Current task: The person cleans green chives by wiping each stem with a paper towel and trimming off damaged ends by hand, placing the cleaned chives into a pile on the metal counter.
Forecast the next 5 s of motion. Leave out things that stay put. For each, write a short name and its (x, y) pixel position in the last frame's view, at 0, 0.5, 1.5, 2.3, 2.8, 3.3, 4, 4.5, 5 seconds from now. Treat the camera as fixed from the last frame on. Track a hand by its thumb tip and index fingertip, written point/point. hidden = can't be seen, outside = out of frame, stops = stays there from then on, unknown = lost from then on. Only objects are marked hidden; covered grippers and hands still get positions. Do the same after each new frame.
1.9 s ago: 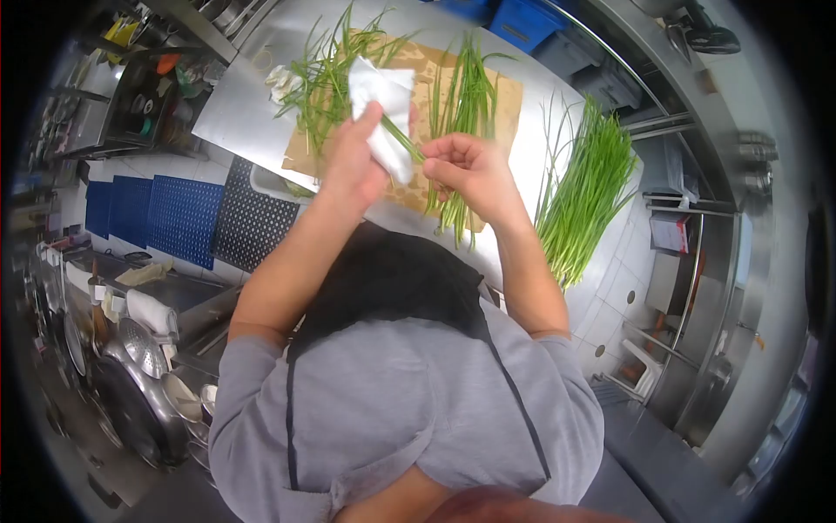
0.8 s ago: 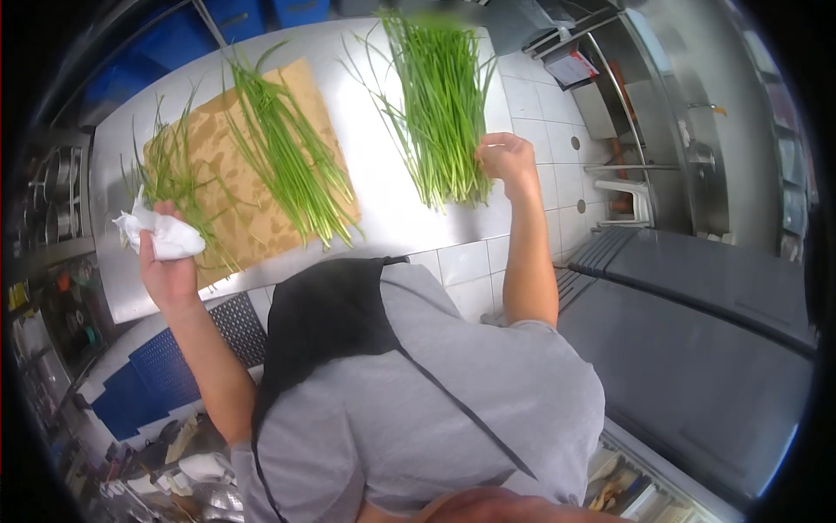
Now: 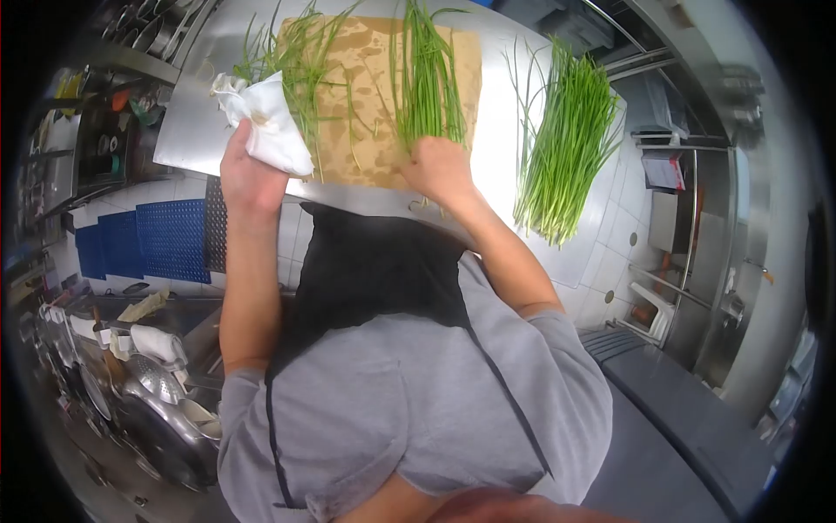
white paper towel: (270, 123) (301, 120) (340, 115) (201, 107) (337, 113) (338, 120) (331, 118) (284, 84) (245, 103)
small bunch of green chives: hidden (422, 81) (314, 105) (372, 89) (340, 69) (338, 77) (322, 89) (337, 111) (598, 130)
left hand: (245, 121)/(265, 96) (283, 114)/(301, 98) (335, 119)/(350, 113) (192, 103)/(203, 86) (310, 114)/(344, 96) (329, 119)/(360, 108) (352, 128)/(358, 112) (288, 78)/(292, 68) (247, 96)/(248, 83)
right hand: (407, 162)/(423, 161) (437, 134)/(438, 132) (361, 150)/(360, 144) (497, 145)/(490, 135) (379, 115)/(378, 107) (380, 127)/(379, 120) (375, 169)/(374, 164) (460, 175)/(451, 164) (608, 179)/(606, 173)

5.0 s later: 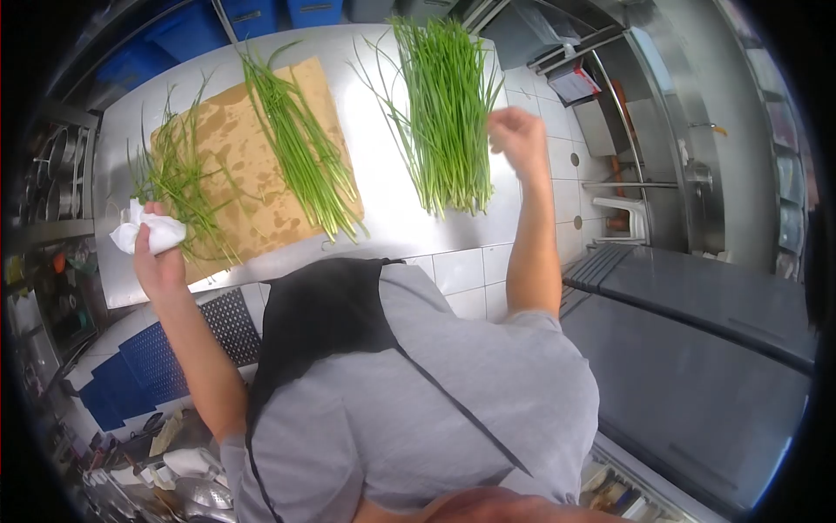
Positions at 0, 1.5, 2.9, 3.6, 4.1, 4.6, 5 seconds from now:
white paper towel: (149, 230) (197, 229) (214, 235) (222, 225) (206, 222) (210, 229) (208, 230)
small bunch of green chives: hidden (280, 136) (258, 150) (215, 187) (207, 202) (203, 205) (191, 213)
left hand: (146, 224)/(144, 211) (189, 237)/(185, 215) (213, 242)/(210, 221) (222, 231)/(220, 214) (215, 237)/(229, 211) (190, 255)/(212, 215) (192, 253)/(211, 218)
right hand: (492, 126)/(489, 121) (317, 167)/(315, 155) (302, 197)/(297, 179) (257, 215)/(254, 201) (245, 232)/(243, 224) (237, 228)/(237, 219) (239, 230)/(238, 225)

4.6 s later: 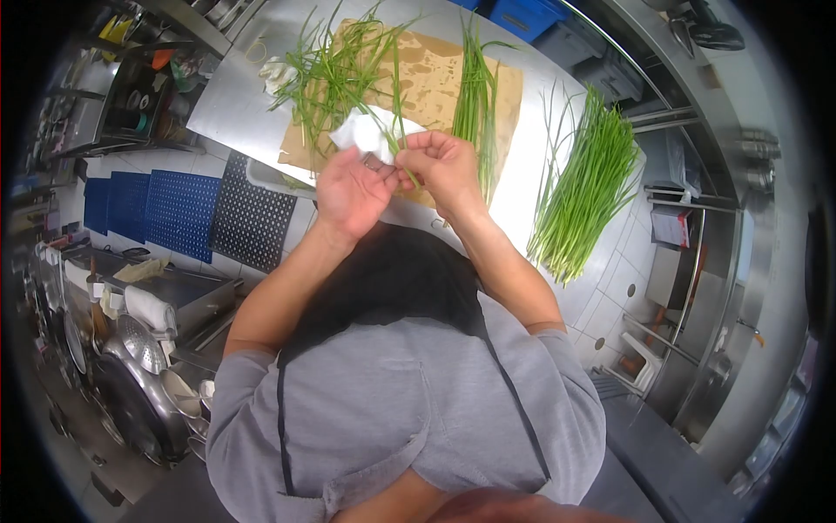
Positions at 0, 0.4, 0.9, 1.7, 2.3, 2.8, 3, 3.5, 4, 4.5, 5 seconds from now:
white paper towel: (372, 135) (370, 135) (375, 139) (362, 88) (227, 85) (333, 93) (331, 120) (311, 91) (283, 72) (216, 89) (272, 83)
small bunch of green chives: (384, 111) (366, 108) (351, 103) (381, 110) (430, 135) (368, 68) (324, 80) (349, 114) (394, 119) (454, 133) (610, 174)
left hand: (335, 140)/(383, 126) (339, 140)/(379, 127) (392, 145)/(396, 133) (358, 81)/(367, 72) (220, 83)/(226, 74) (303, 105)/(329, 84) (339, 124)/(348, 107) (323, 86)/(327, 73) (287, 67)/(290, 59) (223, 83)/(235, 73) (272, 83)/(280, 73)
right hand: (401, 154)/(403, 147) (398, 156)/(398, 152) (398, 163)/(397, 156) (485, 187)/(479, 178) (551, 214)/(548, 201) (407, 124)/(405, 111) (357, 138)/(359, 131) (433, 173)/(430, 163) (503, 187)/(497, 177) (543, 197)/(538, 187) (613, 223)/(614, 219)

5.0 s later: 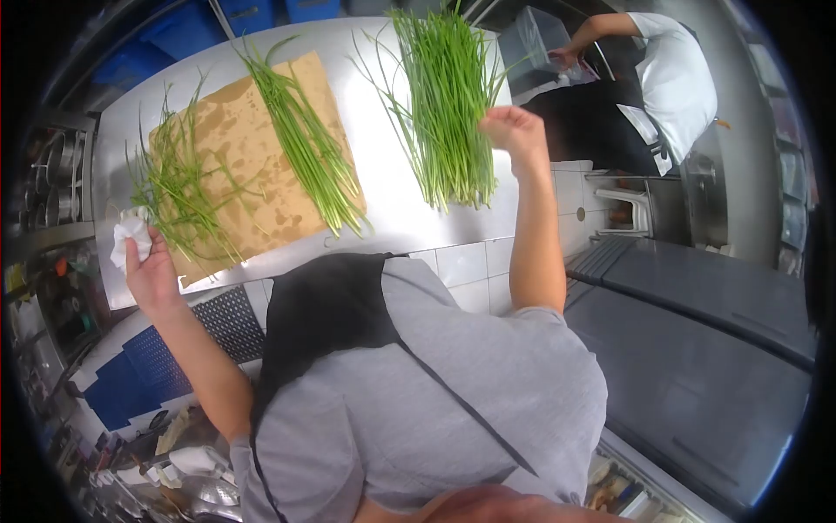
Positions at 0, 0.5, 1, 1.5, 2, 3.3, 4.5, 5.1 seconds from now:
white paper towel: (131, 241) (172, 223) (183, 246) (200, 238) (210, 228) (206, 246) (130, 225) (123, 278)
small bunch of green chives: hidden hidden (282, 141) (273, 134) (194, 176) (179, 215) (208, 214) (207, 159)
left hand: (129, 242)/(130, 226) (163, 234)/(162, 213) (177, 250)/(175, 232) (199, 240)/(194, 222) (208, 228)/(213, 205) (197, 250)/(211, 222) (124, 224)/(126, 213) (116, 285)/(112, 264)
right hand: (486, 121)/(486, 115) (349, 193)/(354, 189) (324, 181)/(325, 172) (318, 170)/(320, 170) (240, 203)/(241, 198) (228, 238)/(231, 233) (324, 201)/(327, 198) (314, 177)/(313, 173)

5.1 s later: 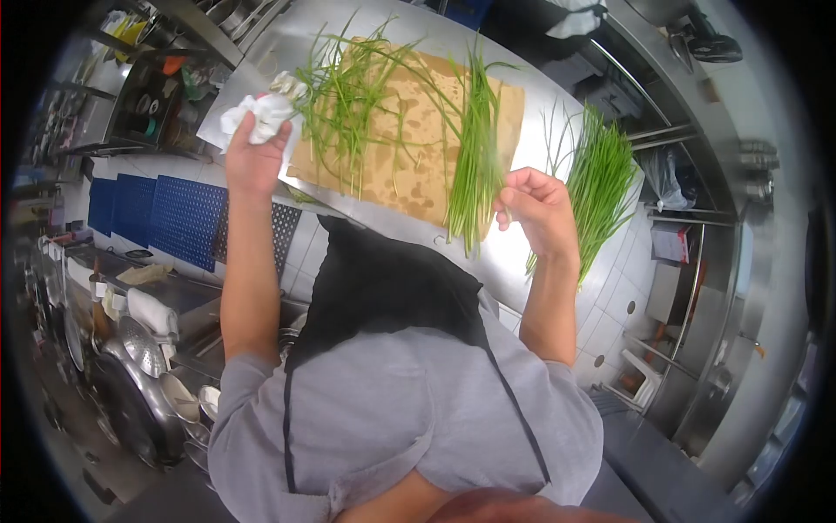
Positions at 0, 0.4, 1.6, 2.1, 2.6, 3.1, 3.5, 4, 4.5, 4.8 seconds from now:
white paper towel: (257, 118) (327, 134) (373, 154) (357, 129) (280, 85) (264, 97) (315, 113) (343, 121) (352, 124) (335, 116)
small bunch of green chives: (438, 105) (426, 109) (368, 117) (365, 122) (401, 138) (502, 96) (483, 95) (480, 98) (450, 94) (446, 92)
left hand: (248, 115)/(258, 98) (313, 129)/(328, 111) (399, 164)/(404, 148) (371, 125)/(372, 112) (286, 78)/(290, 74) (270, 96)/(273, 82) (330, 117)/(330, 92) (360, 126)/(362, 103) (375, 126)/(377, 107) (376, 115)/(371, 107)
right hand: (506, 190)/(504, 186) (475, 177)/(471, 170) (404, 170)/(407, 170) (433, 185)/(434, 182) (519, 216)/(517, 210) (559, 209)/(558, 202) (554, 210)/(552, 204) (545, 209)/(546, 203) (511, 177)/(513, 169) (511, 179)/(513, 170)

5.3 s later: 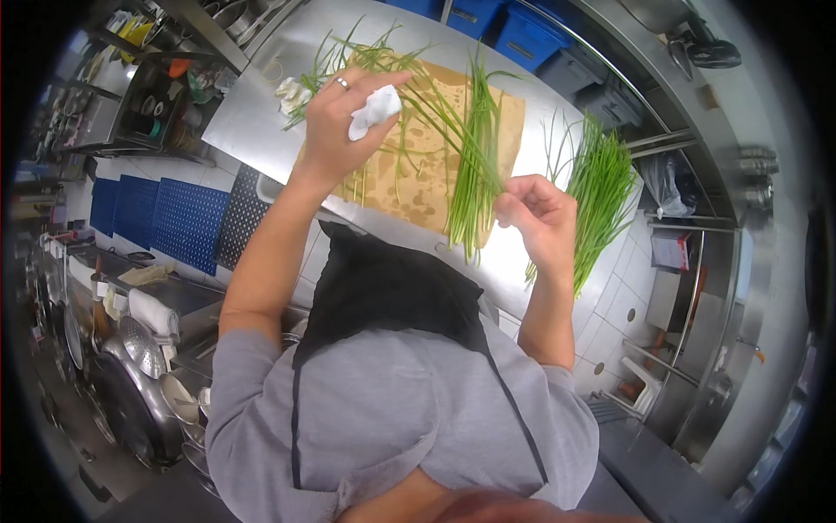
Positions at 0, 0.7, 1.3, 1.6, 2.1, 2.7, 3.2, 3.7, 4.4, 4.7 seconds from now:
white paper towel: (375, 111) (391, 132) (323, 89) (349, 129) (357, 146) (365, 138) (360, 135) (358, 150) (366, 155) (375, 152)
small bunch of green chives: (431, 111) (429, 116) (469, 127) (554, 109) (634, 156) (606, 216) hidden hidden hidden hidden
small bunch of green chives: hidden hidden hidden hidden hidden hidden hidden hidden (472, 139) (466, 109)
left hand: (388, 105)/(407, 76) (400, 113)/(411, 96) (352, 87)/(350, 73) (359, 108)/(367, 110) (347, 116)/(367, 124) (363, 141)/(369, 126) (355, 136)/(361, 127) (357, 149)/(362, 133) (360, 156)/(368, 144) (369, 148)/(378, 142)
right hand: (504, 196)/(504, 192) (502, 203)/(500, 198) (537, 205)/(536, 198) (578, 200)/(576, 196) (634, 218)/(634, 214) (596, 270)/(598, 270) (582, 240)/(584, 238) (458, 220)/(466, 224) (475, 195)/(475, 196) (468, 149)/(464, 150)

